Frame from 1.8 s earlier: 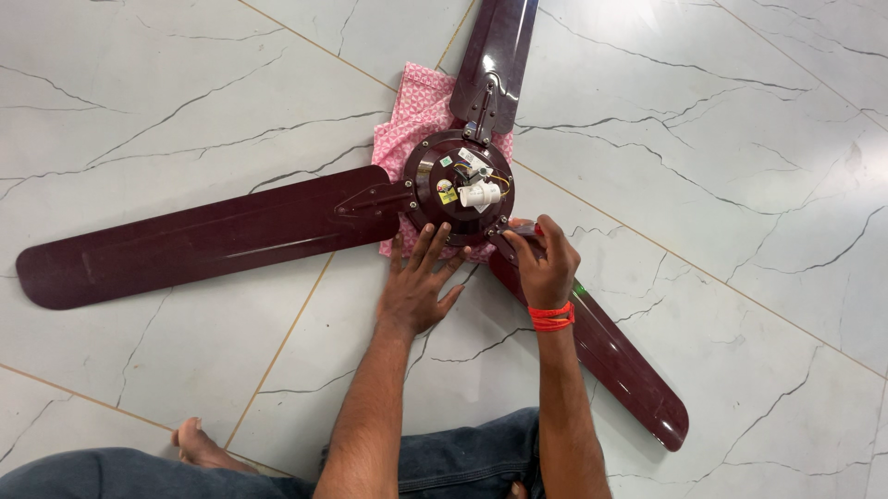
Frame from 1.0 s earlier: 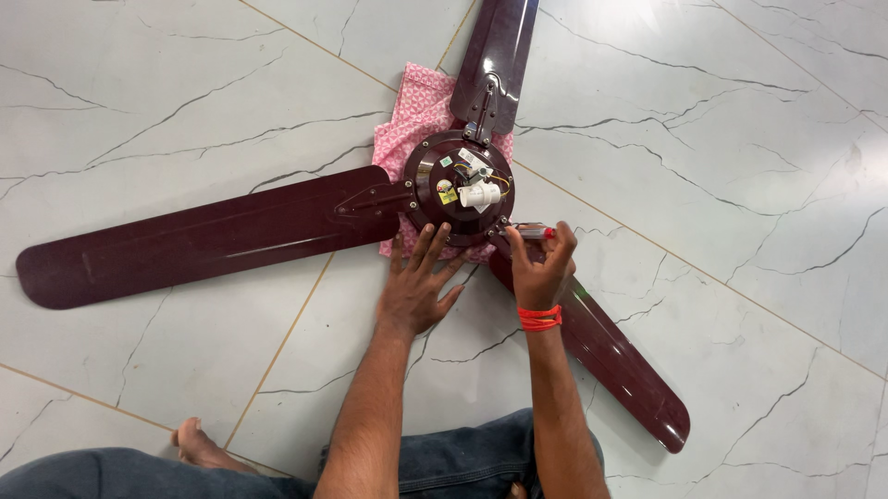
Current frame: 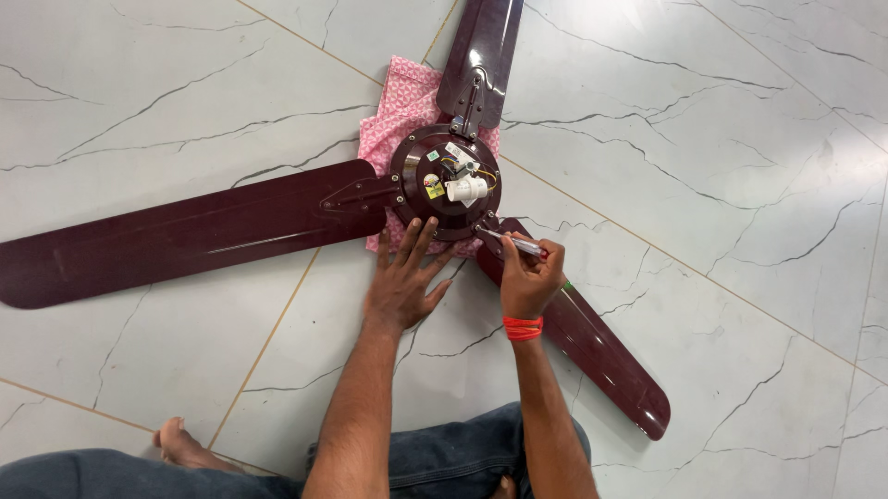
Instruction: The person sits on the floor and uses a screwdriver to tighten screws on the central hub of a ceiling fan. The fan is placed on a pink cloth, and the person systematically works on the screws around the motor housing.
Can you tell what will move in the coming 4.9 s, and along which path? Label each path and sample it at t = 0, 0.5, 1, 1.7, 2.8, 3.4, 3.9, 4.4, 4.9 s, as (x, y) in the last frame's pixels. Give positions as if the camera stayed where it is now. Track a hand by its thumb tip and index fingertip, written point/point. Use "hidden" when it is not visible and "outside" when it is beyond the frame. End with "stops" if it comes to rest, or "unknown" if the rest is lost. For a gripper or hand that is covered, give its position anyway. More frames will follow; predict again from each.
clear-handled screwdriver with red cap: (515, 243) (510, 243) (464, 228) (433, 243) (392, 190) (353, 211) (361, 214) (347, 209) (350, 214)
left hand: (450, 285)/(458, 245) (449, 282)/(456, 244) (444, 283)/(454, 244) (425, 239)/(435, 222) (401, 197)/(399, 174) (360, 219)/(358, 194) (365, 225)/(370, 197) (357, 217)/(353, 192) (355, 224)/(356, 198)
right hand: (507, 237)/(531, 242) (511, 240)/(526, 240) (461, 232)/(471, 219) (433, 249)/(442, 235) (401, 251)/(415, 242) (376, 242)/(402, 241) (367, 238)/(388, 245) (375, 240)/(385, 242) (405, 233)/(386, 239)

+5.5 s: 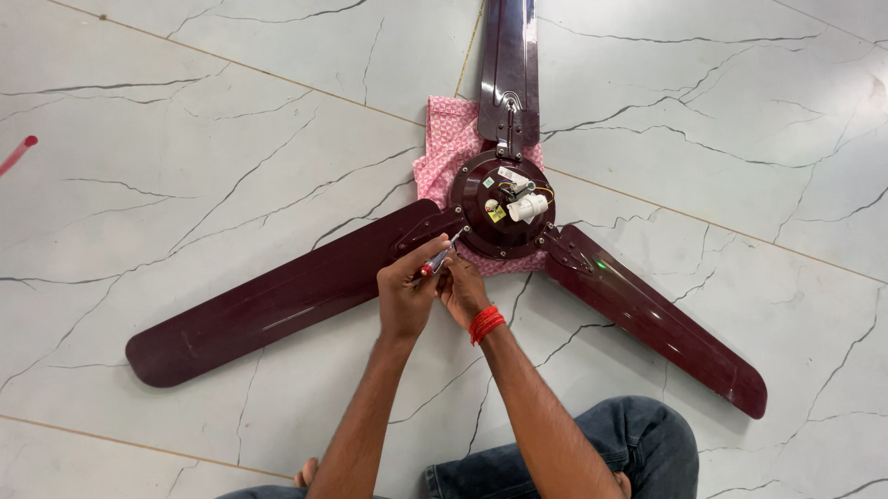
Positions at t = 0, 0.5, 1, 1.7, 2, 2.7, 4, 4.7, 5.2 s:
clear-handled screwdriver with red cap: (438, 256) (444, 253) (452, 246) (461, 237) (463, 234) (481, 220) (480, 223) (472, 230) (476, 229)
left hand: (438, 264)/(443, 238) (443, 264)/(449, 236) (447, 256)/(455, 227) (466, 241)/(468, 225) (465, 239)/(467, 221) (476, 224)/(493, 182) (495, 218)/(499, 204) (490, 225)/(498, 212) (483, 232)/(491, 214)

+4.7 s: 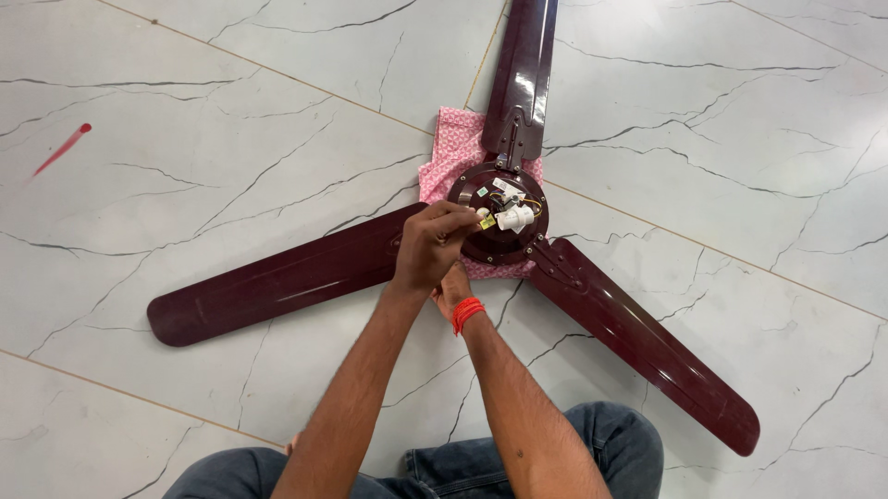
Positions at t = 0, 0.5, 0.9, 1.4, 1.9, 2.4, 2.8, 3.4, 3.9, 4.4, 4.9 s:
clear-handled screwdriver with red cap: (455, 229) (461, 229) (465, 221) (466, 219) (464, 216) (464, 218) (464, 220) (462, 223) (452, 219) (486, 194) (476, 194)
left hand: (473, 226)/(480, 213) (468, 232)/(476, 216) (458, 222)/(485, 190) (470, 214)/(484, 198) (469, 216)/(477, 200) (483, 242)/(513, 233) (481, 217)/(484, 204) (467, 219)/(475, 206) (445, 220)/(451, 202) (440, 279)/(418, 205) (417, 289)/(422, 227)
right hand: (434, 258)/(433, 260) (437, 252)/(432, 256) (441, 253)/(436, 263) (439, 253)/(433, 265) (439, 251)/(432, 264) (439, 251)/(439, 257) (441, 249)/(435, 262) (449, 247)/(438, 262) (454, 265)/(468, 247) (479, 202)/(494, 164) (471, 204)/(486, 161)

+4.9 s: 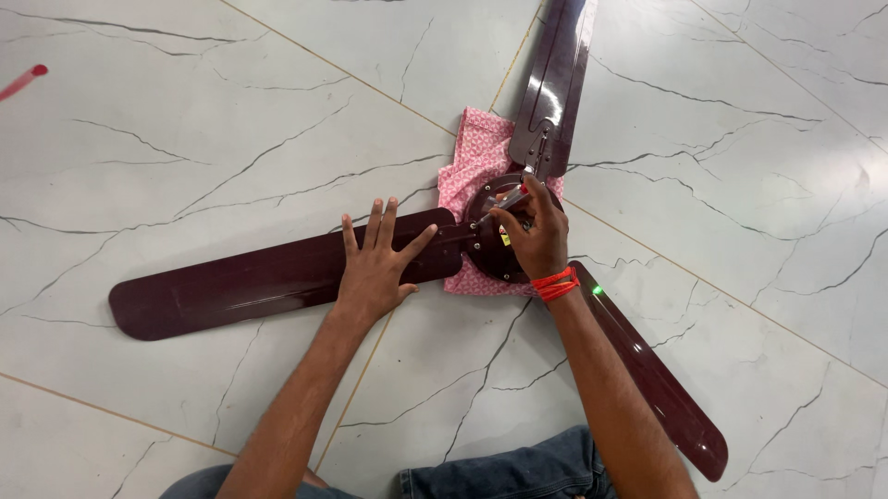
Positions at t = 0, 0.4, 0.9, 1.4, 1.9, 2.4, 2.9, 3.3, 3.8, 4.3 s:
clear-handled screwdriver with red cap: (504, 204) (506, 206) (507, 209) (495, 216) (485, 224) (486, 226) (487, 230) hidden hidden hidden
left hand: (417, 292)/(434, 228) (402, 290)/(434, 228) (395, 291)/(434, 230) stops
right hand: (495, 213)/(523, 172) (496, 212)/(524, 177) (495, 217)/(519, 188) (496, 221)/(502, 204) (509, 223)/(521, 226) (493, 227)/(509, 221) (498, 232)/(510, 236) (502, 228)/(507, 225) stops

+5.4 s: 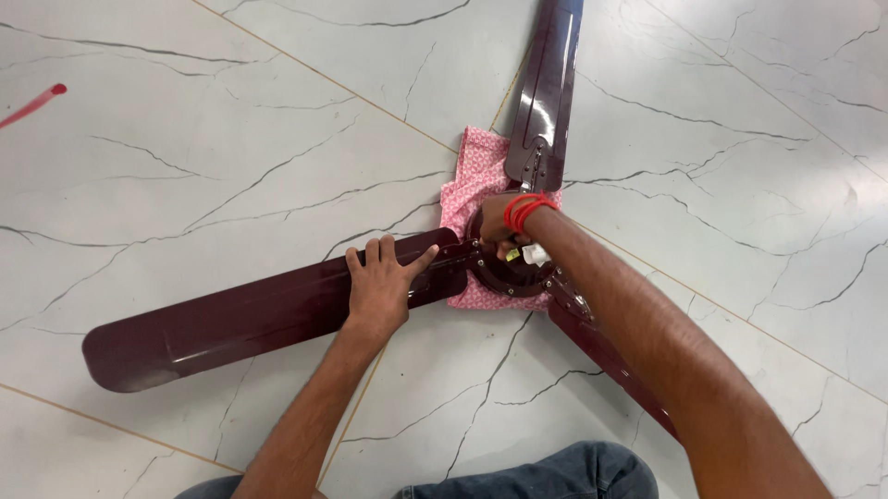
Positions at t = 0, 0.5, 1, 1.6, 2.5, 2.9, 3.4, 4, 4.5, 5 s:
clear-handled screwdriver with red cap: hidden hidden (513, 229) (519, 266) (525, 263) (519, 256) (503, 232) (495, 220) (482, 220) (471, 222)
left hand: (389, 295)/(435, 247) (385, 292)/(432, 245) (390, 302)/(429, 244) (386, 296)/(429, 241) (490, 318)/(485, 274) (461, 305)/(419, 269) (463, 307)/(451, 265) (457, 309)/(439, 266) stops
right hand: (491, 236)/(496, 245) (484, 237)/(486, 243) (516, 242)/(514, 227) (521, 275)/(534, 267) (525, 270)/(544, 261) (519, 262)/(536, 252) (502, 237)/(517, 220) (499, 223)/(512, 186) (487, 221)/(486, 196) (472, 227)/(482, 212)

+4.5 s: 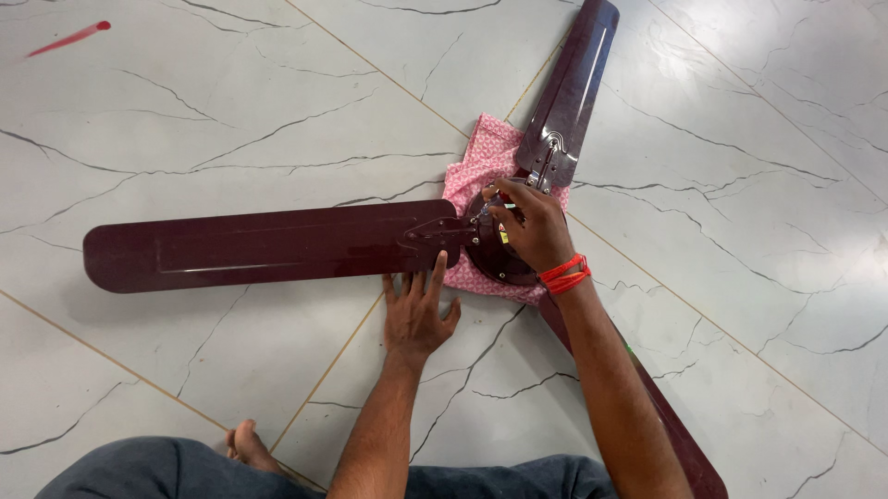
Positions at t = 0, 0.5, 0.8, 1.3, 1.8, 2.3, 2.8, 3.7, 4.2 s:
clear-handled screwdriver with red cap: (487, 207) (479, 213) (476, 220) (495, 197) (516, 173) (577, 181) (568, 180) (545, 186) (539, 184)
left hand: (456, 303)/(441, 251) (455, 304)/(439, 253) (457, 306)/(439, 255) (451, 304)/(434, 254) (448, 307)/(431, 254) (447, 304)/(428, 253) (451, 304)/(434, 254) (468, 320)/(475, 282) (484, 303)/(492, 261)
right hand: (492, 208)/(494, 182) (478, 217)/(491, 203) (498, 217)/(511, 220) (479, 218)/(486, 210) (527, 173)/(523, 175) (579, 181)/(590, 155) (568, 183)/(570, 160) (566, 171)/(568, 182) (554, 181)/(562, 184)

